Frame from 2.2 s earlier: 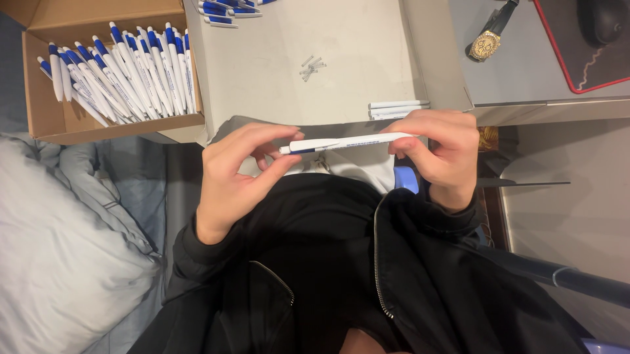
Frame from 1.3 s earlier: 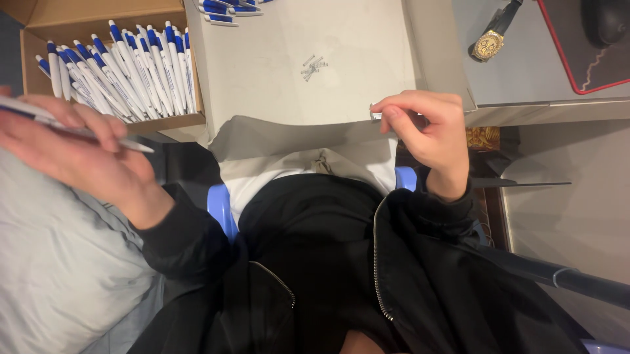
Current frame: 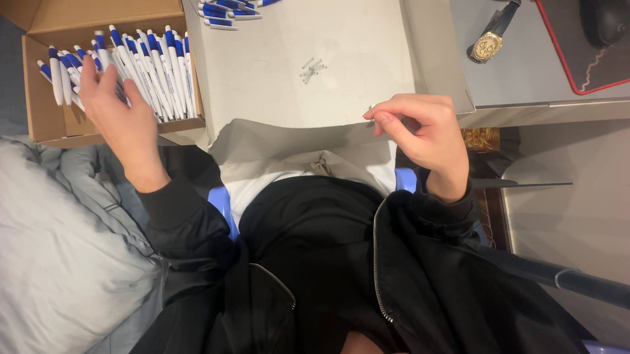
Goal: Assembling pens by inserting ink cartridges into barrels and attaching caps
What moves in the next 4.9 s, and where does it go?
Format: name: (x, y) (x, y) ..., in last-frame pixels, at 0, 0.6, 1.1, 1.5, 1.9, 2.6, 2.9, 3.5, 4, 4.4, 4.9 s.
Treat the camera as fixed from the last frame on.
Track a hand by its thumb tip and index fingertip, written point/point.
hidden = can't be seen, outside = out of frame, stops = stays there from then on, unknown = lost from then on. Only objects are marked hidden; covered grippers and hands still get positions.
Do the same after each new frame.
shallow white cardboard tray: (319, 57) (319, 57) (323, 73) (317, 73) stops
white pen barrel: (395, 112) (395, 112) (395, 112) (395, 112) (395, 112) (385, 125) (383, 120) (379, 109) stops
thin white ink cartridge: hidden hidden hidden hidden hidden hidden hidden (277, 138) (292, 93) (322, 61) (322, 69)
left hand: (122, 83)/(114, 65) (245, 126)/(241, 107) (250, 148)/(256, 148) (258, 116)/(259, 116) (264, 146)/(257, 145) (257, 160)/(259, 162) (254, 158)/(255, 162) (264, 136)/(259, 138) (284, 99)/(275, 97) (307, 77)/(315, 60) (305, 78)/(310, 69)
right hand: (377, 111)/(367, 119) (376, 120)/(379, 103) (375, 152)/(386, 151) (401, 125)/(399, 121) (396, 119)/(393, 110) (390, 131)/(388, 124) (390, 126)/(390, 122) (389, 110)/(394, 113) (390, 106)/(394, 109) (387, 111)/(391, 110) (387, 111)/(392, 110)

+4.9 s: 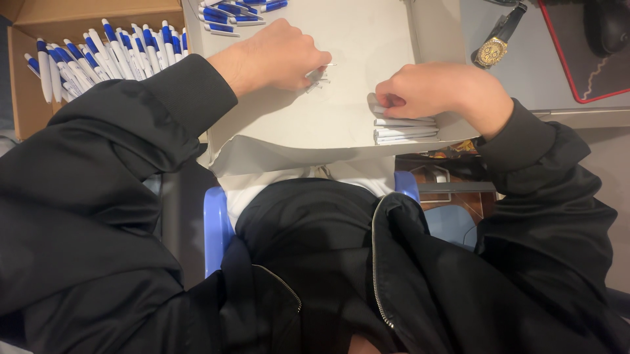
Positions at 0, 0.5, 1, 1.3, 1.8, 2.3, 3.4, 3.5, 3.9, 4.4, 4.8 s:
white pen barrel: (392, 109) (391, 110) (391, 109) (388, 96) (388, 109) (387, 151) (404, 147) (401, 148) (396, 150) (385, 133) (378, 137)
thin white ink cartridge: (324, 67) (324, 66) (323, 54) (328, 54) (337, 109) (355, 147) (345, 140) (346, 141) (358, 142) (341, 138) (347, 138)
left hand: (307, 76)/(312, 67) (308, 68)/(298, 67) (301, 62)/(296, 60) (291, 55)/(293, 55) (337, 114)/(299, 112) (360, 148)/(320, 146) (336, 140)/(338, 116) (337, 140)/(341, 116) (313, 124)/(341, 132) (324, 133)/(313, 138) (328, 134)/(317, 136)
right hand: (390, 112)/(395, 111) (391, 114)/(396, 112) (391, 113)/(395, 111) (393, 100)/(395, 99) (369, 129)/(379, 110) (383, 142)/(371, 144) (387, 130)/(379, 138) (379, 132)/(377, 139) (375, 133)/(375, 141) (387, 135)/(368, 122) (379, 134)/(367, 128)

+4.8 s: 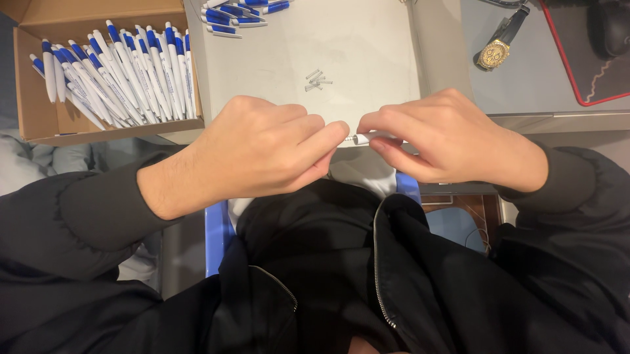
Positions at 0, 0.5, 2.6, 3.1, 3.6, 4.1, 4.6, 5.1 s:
white pen barrel: (378, 139) (368, 139) (330, 132) (332, 132) (330, 131) (331, 129) (333, 121) (337, 117)
left hand: (327, 136)/(317, 137) (336, 135)/(320, 134) (321, 110)/(306, 120) (321, 110)/(309, 119) (320, 108)/(305, 119) (319, 109)/(304, 119) (323, 107)/(308, 116) (336, 119)/(318, 113)

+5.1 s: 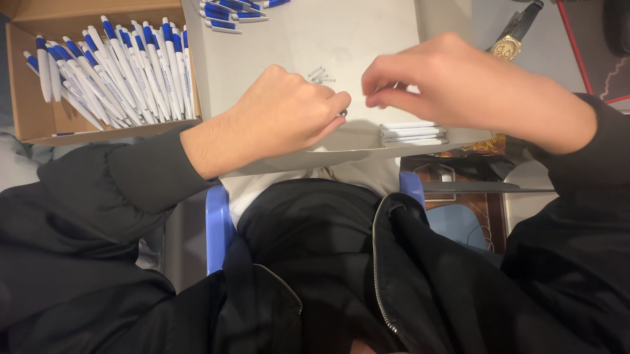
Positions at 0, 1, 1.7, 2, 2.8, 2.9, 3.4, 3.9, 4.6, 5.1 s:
left hand: (340, 115)/(321, 108) (338, 121)/(326, 114) (334, 120)/(324, 101) (279, 83)/(263, 74) (237, 118)/(239, 131) (237, 117)/(240, 132) (226, 119)/(243, 123) (227, 126)/(244, 126) unknown
right hand: (375, 104)/(375, 96) (359, 113)/(358, 115) (367, 105)/(352, 116) (360, 115)/(341, 109) (353, 113)/(329, 113) (356, 109)/(329, 110) (356, 103)/(329, 100) (373, 99)/(339, 95) (355, 114)/(346, 111) (353, 137)/(355, 129)

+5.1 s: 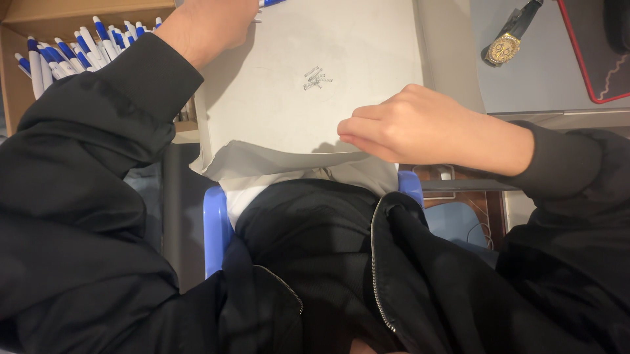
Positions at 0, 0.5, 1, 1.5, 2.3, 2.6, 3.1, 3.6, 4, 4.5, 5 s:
white pen barrel: hidden hidden hidden (356, 121) (382, 121) (382, 122) (376, 122) (378, 139) (379, 146) (370, 160) (372, 151)
blue pen cap with white clicker: hidden hidden hidden (257, 29) (323, 117) (324, 118) (334, 124) (333, 139) (332, 152) (291, 175) (293, 161)
right hand: (350, 137)/(352, 130) (354, 132)/(369, 134) (354, 128)/(357, 129) (351, 123)/(359, 122) (350, 122)/(339, 111) (348, 125)/(337, 111) (346, 135)/(351, 108) (354, 147)/(363, 131) (367, 167)/(367, 135) (410, 150)/(408, 143) (408, 141)/(397, 134)

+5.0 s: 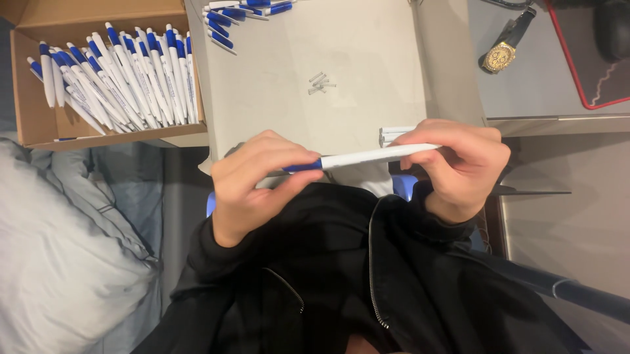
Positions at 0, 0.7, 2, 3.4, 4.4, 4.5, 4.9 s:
white pen barrel: (379, 155) (384, 156) (379, 148) (380, 157) (383, 145) stops
blue pen cap with white clicker: (303, 165) (314, 163) (299, 160) (305, 164) (309, 157) (308, 156) (309, 152)
left hand: (324, 174)/(313, 158) (333, 170)/(323, 155) (325, 162)/(322, 143) (332, 166)/(327, 150) (317, 156)/(308, 143) stops
right hand: (414, 147)/(402, 139) (428, 143)/(415, 167) (410, 138)/(405, 135) (430, 150)/(422, 173) (419, 138)/(418, 127) (418, 137)/(417, 127) (418, 131)/(416, 125)

